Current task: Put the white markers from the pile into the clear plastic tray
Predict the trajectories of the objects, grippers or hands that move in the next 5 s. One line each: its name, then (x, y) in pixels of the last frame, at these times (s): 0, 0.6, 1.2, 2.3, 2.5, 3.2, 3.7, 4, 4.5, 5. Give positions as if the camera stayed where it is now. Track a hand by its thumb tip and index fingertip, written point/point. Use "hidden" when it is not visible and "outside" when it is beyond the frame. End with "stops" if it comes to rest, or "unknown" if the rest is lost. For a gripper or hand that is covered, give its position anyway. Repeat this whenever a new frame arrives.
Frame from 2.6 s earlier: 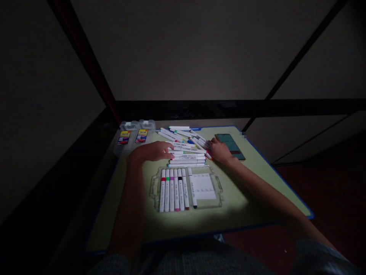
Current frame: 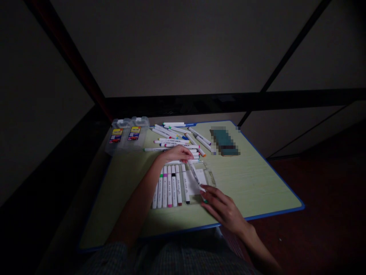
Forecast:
white marker with green cap: (196, 176) (191, 185) (190, 183) (191, 187) (191, 186) (191, 187) (191, 187) (191, 187) (187, 176) (185, 161)
left hand: (194, 160)/(193, 160) (193, 161)/(191, 160) (190, 161)/(190, 161) (189, 163)/(189, 162) (190, 164)/(189, 163) (191, 163)/(190, 162) (191, 164)/(190, 162) (190, 164)/(189, 163) (178, 158)/(175, 156) (166, 158)/(166, 154)
right hand: (206, 205)/(200, 194) (197, 210)/(190, 202) (194, 210)/(188, 202) (194, 213)/(188, 203) (194, 213)/(188, 202) (193, 214)/(190, 203) (192, 213)/(189, 202) (193, 213)/(191, 204) (200, 199)/(195, 191) (205, 176)/(203, 169)

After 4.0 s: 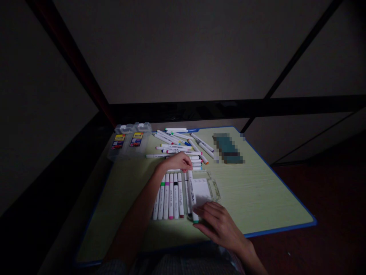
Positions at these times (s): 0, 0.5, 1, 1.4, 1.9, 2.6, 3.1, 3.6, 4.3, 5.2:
white marker with green cap: (193, 196) (189, 185) (188, 169) (188, 164) (185, 163) (184, 162) (183, 160) stops
left hand: (193, 171)/(191, 170) (180, 166)/(177, 163) (168, 165)/(168, 161) (169, 165)/(170, 162) (168, 162)/(170, 160) (165, 163)/(167, 161) (166, 161)/(165, 159) (166, 158)/(165, 158) (168, 155)/(168, 155) (181, 149)/(182, 150)
right hand: (196, 226)/(193, 215) (204, 210)/(198, 202) (208, 185)/(206, 178) (206, 178)/(205, 167) (201, 176)/(203, 167) (198, 176)/(200, 166) (204, 170)/(205, 160) (215, 163)/(214, 156) (210, 162)/(211, 158) (213, 161)/(215, 163)

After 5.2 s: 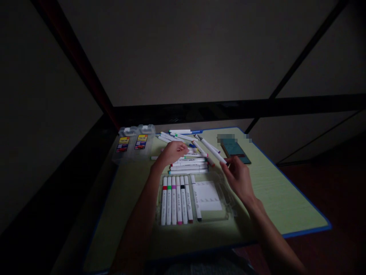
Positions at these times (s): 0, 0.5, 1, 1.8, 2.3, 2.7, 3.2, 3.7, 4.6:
white marker with dark blue cap: (214, 152) (210, 159) (206, 173) (202, 191) (202, 196) stops
left hand: (188, 151)/(188, 152) (194, 148)/(198, 141) (197, 157)/(204, 153) (197, 176)/(200, 175) (196, 178)/(199, 179) (191, 178)/(199, 179) (191, 178)/(200, 180) (190, 178)/(201, 178) (186, 181)/(198, 178)
right hand: (222, 163)/(223, 165) (217, 174)/(219, 174) (209, 193)/(209, 189) (205, 216)/(202, 209) (206, 221)/(202, 211) (206, 222)/(201, 213) (206, 224)/(200, 215) (206, 222)/(200, 214) (206, 221)/(200, 210)

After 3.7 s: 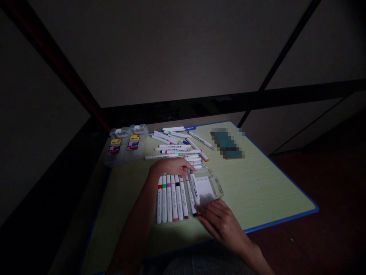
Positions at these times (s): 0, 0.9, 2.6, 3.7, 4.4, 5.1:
right hand: (201, 217)/(195, 210) (201, 217)/(195, 206) (201, 216)/(195, 207) (205, 216)/(201, 204) (200, 208)/(205, 214) (204, 207)/(207, 214)

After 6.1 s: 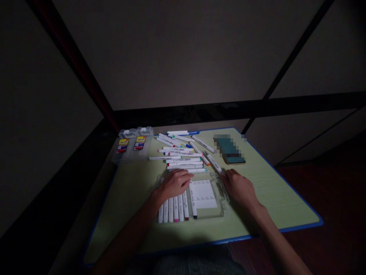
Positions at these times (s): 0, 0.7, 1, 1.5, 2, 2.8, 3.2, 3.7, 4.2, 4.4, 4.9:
white marker with dark blue cap: (215, 164) (210, 160) (206, 155) stops
white marker with purple cap: (204, 144) (204, 144) (204, 144) (204, 144) (204, 144) (204, 144) (206, 141) (208, 136) (207, 139) (200, 149) (193, 167)
left hand: (189, 179)/(193, 179) (190, 180)/(194, 179) (189, 180)/(194, 179) (190, 180)/(192, 181) (189, 180)/(192, 181) (189, 180)/(190, 183) (189, 180)/(188, 184) (189, 180)/(189, 184) (189, 179)/(192, 181) (188, 176)/(192, 163) (181, 169)/(178, 155)
right hand: (224, 175)/(226, 179) (216, 170)/(219, 171) (214, 171)/(215, 166) (212, 168)/(214, 163) unknown

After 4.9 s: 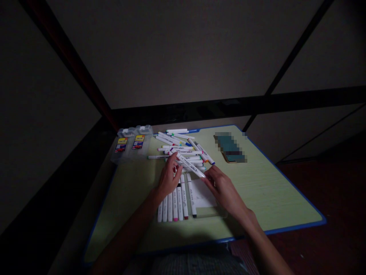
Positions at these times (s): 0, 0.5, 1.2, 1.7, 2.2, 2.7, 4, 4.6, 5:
white marker with purple cap: (191, 166) (187, 168) (187, 182) (190, 191) (195, 199) stops
left hand: (180, 168)/(177, 153) (174, 164)/(168, 151) (179, 159)/(173, 157) (185, 165)/(180, 163) (189, 173)/(188, 169) (190, 178)/(190, 174) stops
right hand: (203, 177)/(205, 182) (201, 184)/(200, 188) (188, 204)/(193, 185) (194, 215)/(192, 201) (198, 225)/(192, 210) (201, 229)/(194, 212) (201, 227)/(194, 211) stops

